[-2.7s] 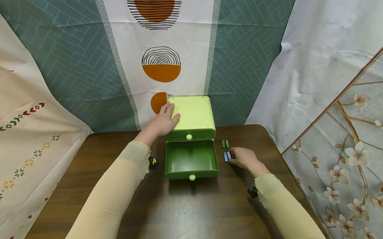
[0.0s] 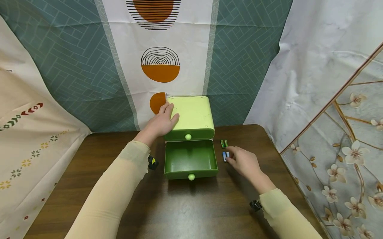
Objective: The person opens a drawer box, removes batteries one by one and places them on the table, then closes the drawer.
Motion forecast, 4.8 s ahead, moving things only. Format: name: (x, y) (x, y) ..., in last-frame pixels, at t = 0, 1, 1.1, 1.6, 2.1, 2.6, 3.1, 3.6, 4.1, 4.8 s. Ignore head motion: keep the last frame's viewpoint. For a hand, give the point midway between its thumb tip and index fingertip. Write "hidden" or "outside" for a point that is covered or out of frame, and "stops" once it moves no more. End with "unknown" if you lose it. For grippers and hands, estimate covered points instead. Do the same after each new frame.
right hand: (225, 155) (215, 161) (214, 162) (209, 165) (202, 170) (193, 178) (190, 180) stops

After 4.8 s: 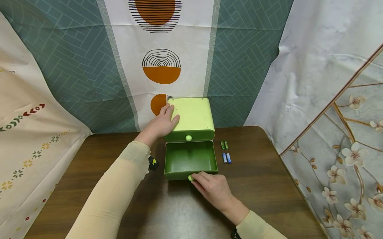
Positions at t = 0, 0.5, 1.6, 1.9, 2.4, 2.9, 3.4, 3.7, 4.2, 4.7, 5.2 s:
green drawer with round knob: (191, 162) (190, 158) (190, 151) (190, 150) (189, 147) stops
right hand: (189, 180) (189, 174) (188, 159) (188, 156) (189, 152) stops

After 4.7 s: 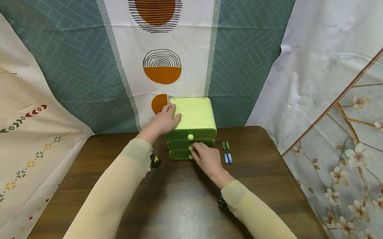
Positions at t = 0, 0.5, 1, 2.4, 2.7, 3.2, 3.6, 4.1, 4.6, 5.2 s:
right hand: (189, 150) (191, 151) (192, 156) (190, 158) (189, 158) (190, 158) (190, 158) (190, 159) (191, 164) (192, 168)

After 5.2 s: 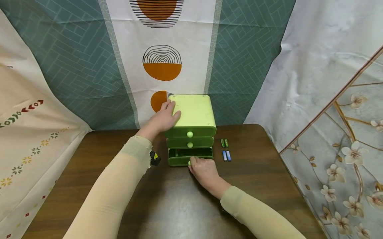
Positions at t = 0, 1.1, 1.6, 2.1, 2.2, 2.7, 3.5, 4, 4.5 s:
green drawer with round knob: (190, 157) (190, 162) (191, 164) stops
right hand: (191, 165) (191, 173) (192, 177) (193, 181) (193, 182) (192, 184) (191, 185) (189, 189) (185, 180)

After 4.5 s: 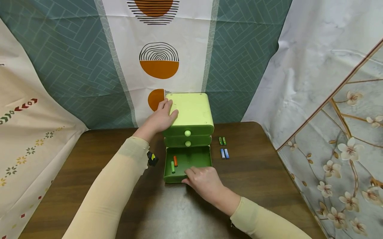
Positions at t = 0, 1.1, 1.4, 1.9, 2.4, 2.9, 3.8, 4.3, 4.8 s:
right hand: (183, 178) (179, 163) (177, 162) (177, 163) (175, 163) (173, 163) (173, 164) stops

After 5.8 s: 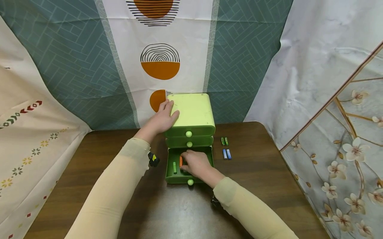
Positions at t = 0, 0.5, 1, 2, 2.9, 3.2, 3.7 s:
orange battery: (181, 161) (183, 163) (186, 164) (196, 166) (208, 165) (211, 165) (221, 164)
right hand: (179, 164) (181, 166) (184, 167) (194, 169) (206, 168) (209, 168) (219, 166)

